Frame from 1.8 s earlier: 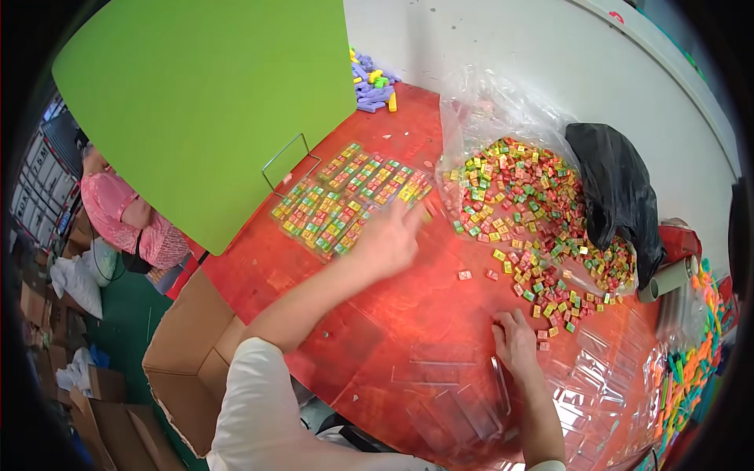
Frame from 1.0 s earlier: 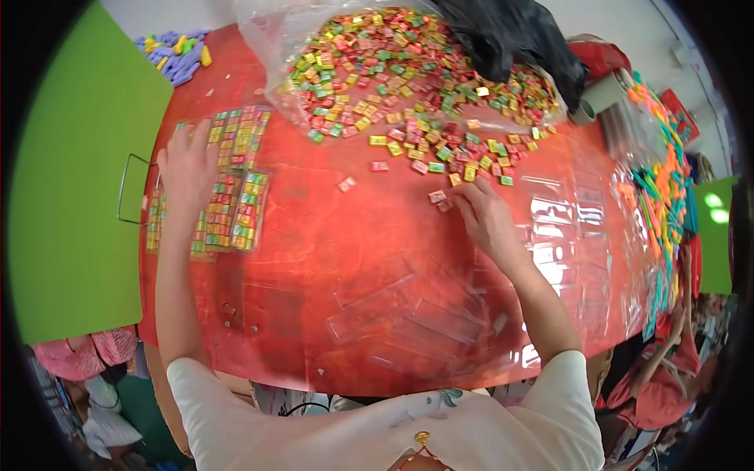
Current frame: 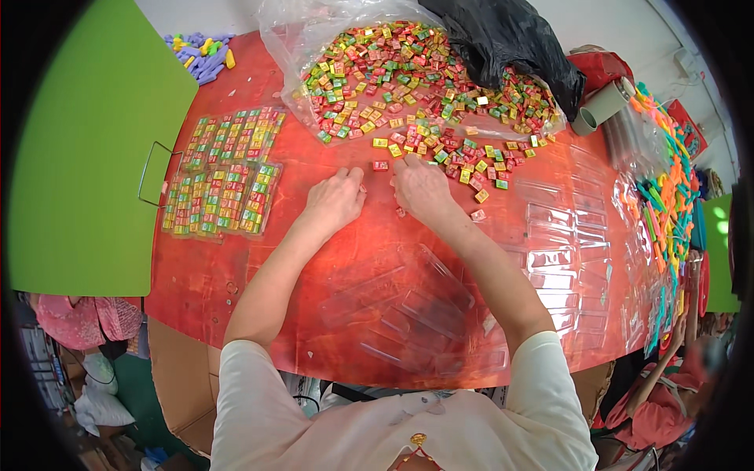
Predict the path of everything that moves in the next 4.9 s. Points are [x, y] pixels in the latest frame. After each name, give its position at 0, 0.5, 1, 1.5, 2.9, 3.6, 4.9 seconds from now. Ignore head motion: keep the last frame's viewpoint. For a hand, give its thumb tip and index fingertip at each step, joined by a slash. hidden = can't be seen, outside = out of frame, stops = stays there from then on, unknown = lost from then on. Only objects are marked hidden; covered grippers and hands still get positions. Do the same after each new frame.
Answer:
row of small red and yellow blocks: hidden [401, 201] [366, 188] [365, 199] [388, 195] [399, 195] [370, 200]
left hand: [358, 195]/[354, 181] [361, 199]/[358, 184] [348, 176]/[357, 161] [339, 201]/[344, 185] [382, 207]/[378, 184] [389, 203]/[385, 185] [342, 232]/[340, 191]
right hand: [396, 181]/[401, 176] [405, 149]/[403, 138] [385, 185]/[378, 170] [384, 212]/[382, 195] [407, 202]/[415, 191] [412, 197]/[419, 187] [401, 208]/[390, 178]

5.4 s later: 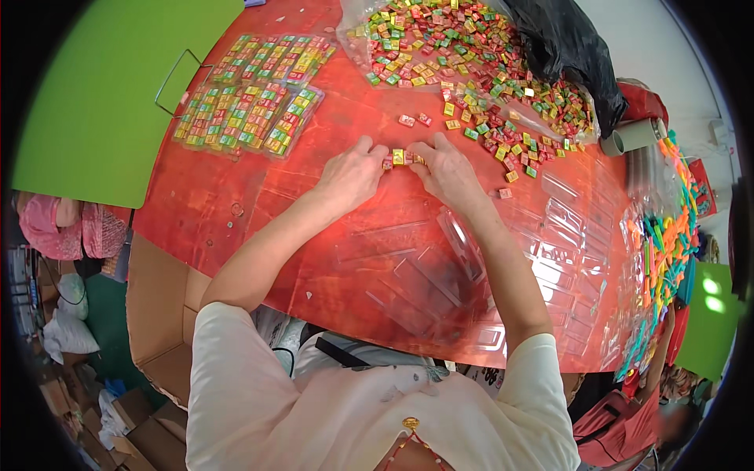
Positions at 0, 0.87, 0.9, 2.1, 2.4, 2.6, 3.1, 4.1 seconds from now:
clear plastic blister tray: [385, 239] [385, 208] [385, 208] [400, 189] [400, 164] [398, 155] [267, 50] [258, 55]
row of small red and yellow blocks: [399, 157] [388, 213] [387, 212] [400, 189] [401, 163] [401, 153] [266, 49] [258, 55]
left hand: [378, 170]/[381, 153] [356, 233]/[361, 204] [357, 234]/[362, 204] [384, 206]/[394, 174] [380, 185]/[392, 153] [378, 177]/[386, 142] [274, 56]/[272, 40] [403, 194]/[418, 172]
right hand: [414, 166]/[414, 154] [422, 212]/[416, 196] [422, 211]/[415, 197] [410, 181]/[405, 162] [413, 162]/[409, 147] [419, 156]/[416, 140] [424, 173]/[419, 158] [437, 237]/[434, 223]

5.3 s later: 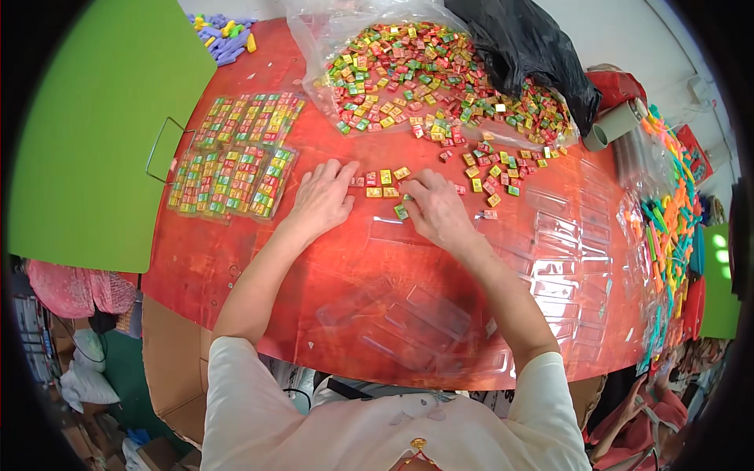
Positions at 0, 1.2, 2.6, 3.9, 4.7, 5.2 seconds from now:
row of small red, yellow and green blocks: [379, 183] [374, 192] [376, 197] [388, 192] [397, 193] [387, 195]
left hand: [348, 195]/[354, 168] [360, 204]/[357, 183] [359, 208]/[350, 194] [376, 206]/[375, 185] [388, 205]/[387, 183] [378, 208]/[378, 182]
right hand: [408, 202]/[406, 190] [390, 192]/[394, 186] [399, 192]/[394, 181] [402, 196]/[404, 180] [433, 195]/[434, 183] [403, 196]/[397, 183]

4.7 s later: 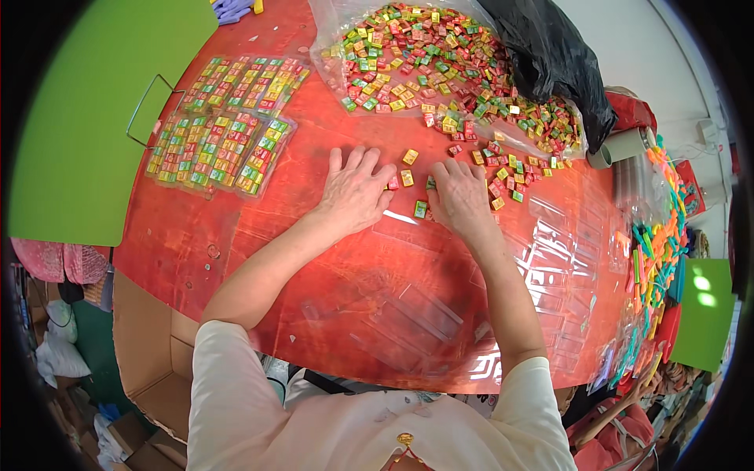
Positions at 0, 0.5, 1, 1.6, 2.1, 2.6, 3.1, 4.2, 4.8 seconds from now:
clear plastic blister tray: [410, 232] [410, 232] [410, 232] [410, 232] [413, 235] [424, 240] [418, 228] [326, 125] [246, 83]
row of small red, yellow and green blocks: [397, 181] [386, 182] [368, 183] [377, 185] [411, 232] [418, 235] [411, 226] [328, 125] [246, 84]
left hand: [385, 193]/[388, 169] [375, 195]/[378, 168] [339, 208]/[343, 166] [358, 197]/[360, 172] [392, 236]/[402, 216] [394, 244]/[404, 202] [385, 235]/[390, 183] [303, 163]/[307, 124] [250, 88]/[239, 78]
right hand: [434, 189]/[437, 176] [404, 186]/[399, 171] [417, 180]/[414, 164] [396, 188]/[393, 167] [434, 241]/[438, 225] [446, 251]/[452, 236] [433, 241]/[438, 235] [457, 240]/[462, 234] [467, 249]/[473, 243]

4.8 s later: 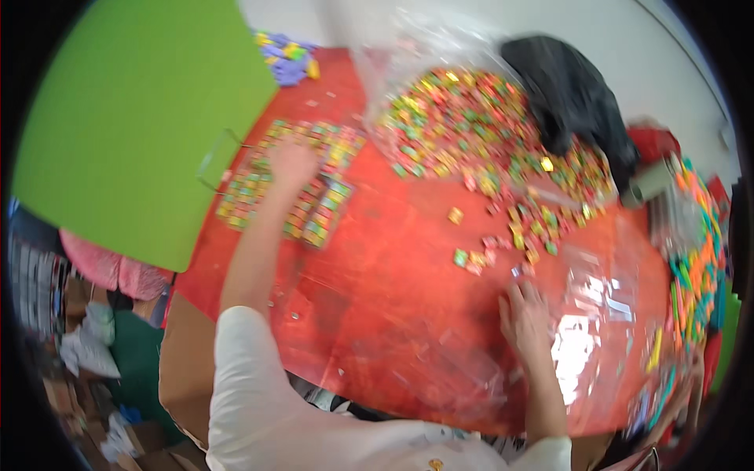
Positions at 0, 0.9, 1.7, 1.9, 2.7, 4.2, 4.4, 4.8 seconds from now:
row of small red, yellow and green blocks: hidden [454, 272] [447, 272] [450, 273] [434, 249] hidden [444, 254] [465, 248]
left hand: [310, 152]/[299, 142] [435, 284]/[434, 269] [429, 277]/[433, 255] [438, 280]/[444, 256] [424, 261]/[426, 241] [480, 237]/[478, 225] [459, 222]/[457, 213] [436, 263]/[448, 253]
right hand: [503, 300]/[509, 294] [467, 284]/[473, 278] [476, 263]/[476, 252] [472, 255]/[475, 250] [462, 261]/[462, 247] [487, 272]/[491, 252] [467, 261]/[469, 243] [471, 257]/[476, 242]

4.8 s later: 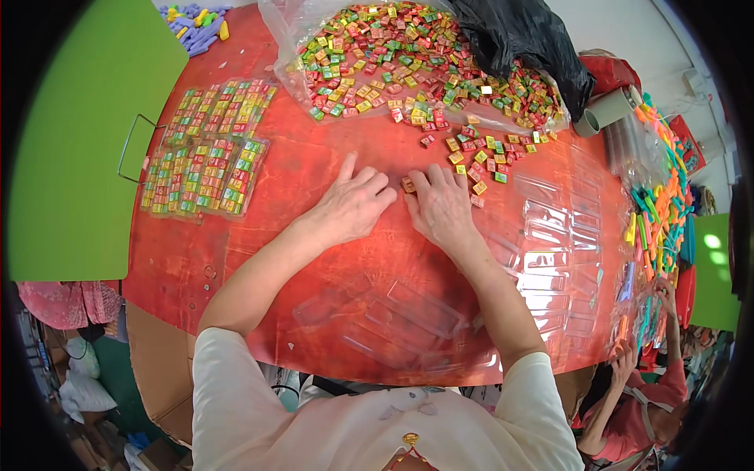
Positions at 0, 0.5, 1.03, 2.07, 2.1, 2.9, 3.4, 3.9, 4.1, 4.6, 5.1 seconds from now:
clear plastic blister tray: [332, 300] [332, 300] [332, 300] [361, 273] [365, 267] [379, 257] stops
row of small red, yellow and green blocks: [403, 186] [388, 194] [378, 195] [377, 195] [377, 195] [375, 195] [376, 195] [376, 196] [376, 195] [381, 197] [381, 226]
left hand: [374, 207]/[385, 194] [382, 214]/[380, 177] [358, 216]/[356, 176] [358, 209]/[362, 180] [357, 210]/[361, 181] [349, 214]/[353, 174] [353, 212]/[354, 173] [355, 214]/[353, 177] [355, 213]/[353, 176] [361, 212]/[364, 187] [356, 234]/[366, 214]
right hand: [411, 196]/[414, 179] [419, 200]/[422, 181] [422, 192]/[424, 180] [371, 268]/[371, 263] [375, 261]/[376, 258] [440, 171]/[453, 166] [433, 153]/[440, 145] [473, 144]/[472, 137] [444, 179]/[447, 165] [402, 207]/[396, 181] [398, 233]/[396, 214]

